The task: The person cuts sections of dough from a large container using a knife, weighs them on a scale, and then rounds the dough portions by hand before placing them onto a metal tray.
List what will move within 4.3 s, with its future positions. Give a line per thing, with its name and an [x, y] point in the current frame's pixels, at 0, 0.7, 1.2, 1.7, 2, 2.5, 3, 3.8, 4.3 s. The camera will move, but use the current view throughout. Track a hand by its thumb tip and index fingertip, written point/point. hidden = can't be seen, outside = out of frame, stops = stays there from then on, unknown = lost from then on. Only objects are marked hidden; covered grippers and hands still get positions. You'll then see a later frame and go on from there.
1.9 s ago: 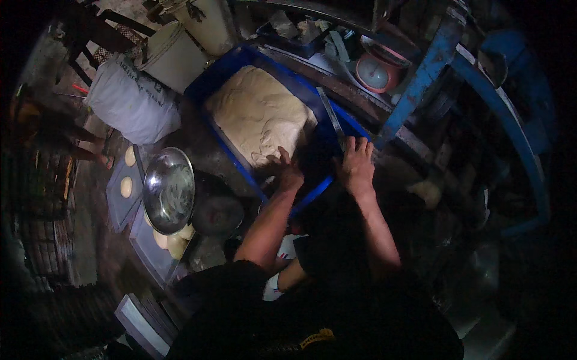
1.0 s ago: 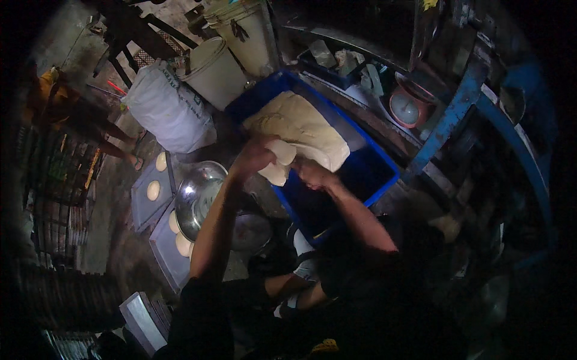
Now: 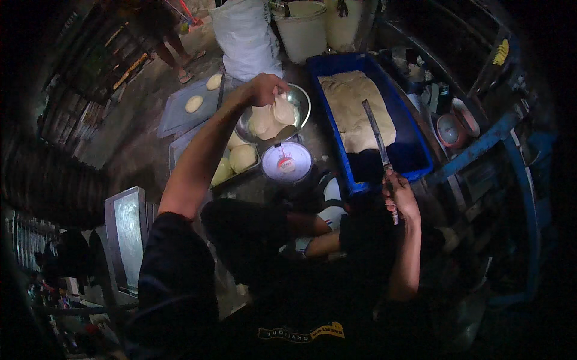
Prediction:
long knife: [380, 148] [367, 156] [341, 154] [290, 123] [285, 149] [271, 162] [378, 169] [270, 131] [288, 196]
dough portion: [271, 117] [274, 127] [285, 123] [270, 130] [268, 129] [281, 127] [281, 127] [277, 125] [273, 128]
left hand: [273, 99]/[290, 90] [268, 122]/[269, 106] [291, 130]/[295, 118] [277, 118]/[278, 112] [271, 100]/[268, 94] [324, 83]/[331, 71] [311, 100]/[308, 91] [254, 130]/[261, 122] [299, 93]/[303, 82]
right hand: [389, 170]/[386, 184] [375, 178]/[372, 190] [351, 183]/[345, 193] [292, 136]/[290, 151] [287, 178]/[284, 179] [268, 182]/[266, 185] [376, 199]/[368, 201] [274, 149]/[277, 143] [295, 229]/[293, 228]

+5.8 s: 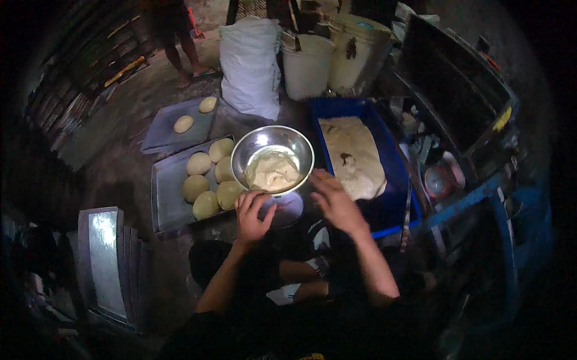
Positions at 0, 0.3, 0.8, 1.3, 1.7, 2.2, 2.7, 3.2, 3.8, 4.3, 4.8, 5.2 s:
dough portion: [272, 172] [266, 168] [278, 158] [305, 213] [287, 272] [294, 276] [311, 282] [288, 262] [293, 254] [293, 254] [284, 252] [278, 255]
left hand: [273, 206]/[269, 197] [286, 200]/[277, 192] [295, 191]/[289, 186] [285, 209]/[284, 190] [262, 253]/[283, 251] [274, 244]/[300, 259] [295, 261]/[308, 259] [267, 249]/[289, 242] [277, 244]/[294, 238] [275, 246]/[293, 238] [268, 246]/[287, 240] [262, 248]/[278, 242]
right hand: [317, 196]/[312, 178] [271, 187]/[256, 161] [278, 137]/[274, 144] [310, 194]/[299, 198] [311, 252]/[303, 239] [316, 261]/[300, 257] [318, 259]/[304, 263] [340, 238]/[351, 238] [295, 280]/[294, 259] [325, 244]/[328, 229] [285, 272]/[296, 242] [302, 281]/[303, 256]

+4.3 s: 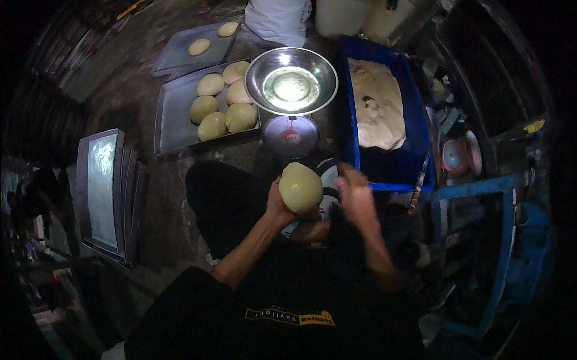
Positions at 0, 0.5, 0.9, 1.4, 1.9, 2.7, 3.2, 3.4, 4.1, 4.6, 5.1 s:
dough portion: [300, 188] [292, 183] [285, 186] [320, 194] [292, 194] [303, 211] [302, 208] [284, 203] [247, 273] [250, 191] [215, 137]
left hand: [282, 176]/[303, 171] [276, 174]/[297, 172] [269, 175]/[287, 172] [304, 210]/[299, 178] [268, 172]/[284, 175] [290, 186]/[307, 190] [269, 186]/[301, 194] [244, 181]/[278, 175] [230, 311]/[221, 250] [228, 168]/[242, 161] [198, 131]/[197, 122]
right hand: [337, 183]/[343, 168] [290, 205]/[307, 174] [305, 219]/[311, 192] [324, 200]/[328, 181] [316, 177]/[327, 161] [324, 186]/[318, 173] [290, 198]/[298, 179] [290, 191]/[341, 135] [247, 293]/[238, 286] [191, 178]/[176, 168] [223, 124]/[212, 131]

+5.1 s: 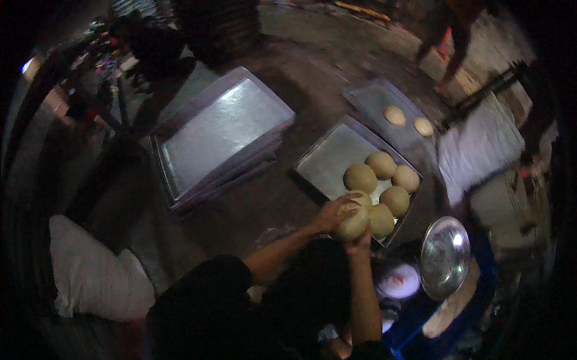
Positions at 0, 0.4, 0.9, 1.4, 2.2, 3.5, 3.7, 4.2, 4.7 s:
long knife: outside outside outside hidden hidden outside outside [443, 357] [445, 334]
dough portion: [352, 219] [335, 182] [321, 179] stops
dough portion: hidden hidden hidden hidden hidden hidden hidden [433, 292] [460, 290]
left hand: [355, 210]/[359, 199] [323, 162]/[334, 170] [351, 185]/[353, 183] [426, 232]/[414, 219] [424, 240]/[432, 219] [416, 336]/[429, 335] [421, 330]/[432, 331] [447, 315]/[455, 306] [474, 315]/[486, 308]
right hand: [369, 218]/[353, 210] [361, 184]/[348, 182] [411, 335]/[413, 330] [399, 348]/[403, 344] [426, 263]/[435, 247] outside outside outside [439, 334]/[430, 334]

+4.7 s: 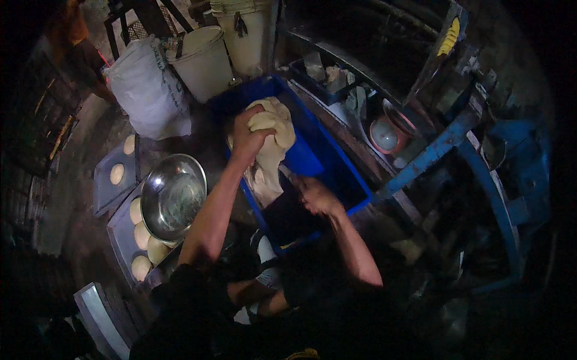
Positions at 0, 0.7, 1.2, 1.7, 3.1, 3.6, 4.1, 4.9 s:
long knife: [290, 176] [321, 228] [303, 244] [272, 252] [364, 177] hidden hidden hidden
dough portion: [270, 133] [178, 176] [191, 185] [194, 189] [203, 192] [207, 175] [221, 163] [293, 197]
left hand: [276, 130]/[271, 110] [162, 186]/[168, 167] [166, 203]/[171, 181] [187, 204]/[182, 184] [322, 188]/[317, 177] [204, 232]/[186, 222] [219, 210]/[213, 205] [239, 240]/[228, 217]
right hand: [298, 178]/[300, 187] [346, 246]/[341, 254] [330, 263]/[326, 268] [302, 268]/[301, 271] [355, 192]/[359, 180] [180, 212]/[173, 195] [184, 192]/[183, 176] [254, 232]/[251, 208]

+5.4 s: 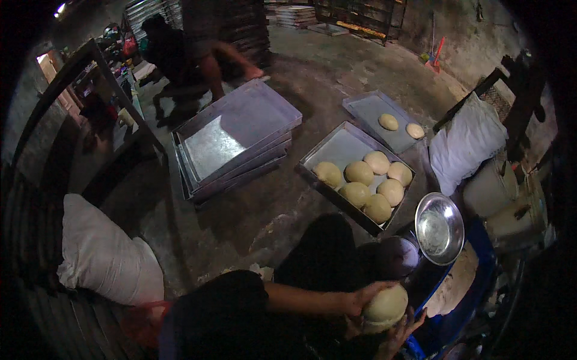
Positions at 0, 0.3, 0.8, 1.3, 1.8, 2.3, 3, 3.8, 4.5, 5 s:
dough portion: [385, 308] [380, 319] [379, 336] [350, 300] [338, 287] [361, 292] [352, 298] [360, 288] [371, 307] [364, 291]
left hand: [396, 285]/[401, 301] [396, 303]/[391, 311] [389, 318]/[394, 312] [380, 287]/[391, 298] [365, 277]/[376, 287] [382, 280]/[392, 289] [373, 287]/[385, 296] [371, 270]/[382, 277] [378, 293]/[383, 292] [381, 279]/[382, 284]
right hand: [405, 323]/[417, 309] [381, 321]/[400, 311] [396, 340]/[398, 326] [416, 321]/[424, 319] [394, 322]/[399, 324] [394, 308]/[410, 300] [408, 321]/[406, 324] [353, 297]/[381, 284] [394, 312]/[396, 305] [394, 300]/[403, 293]

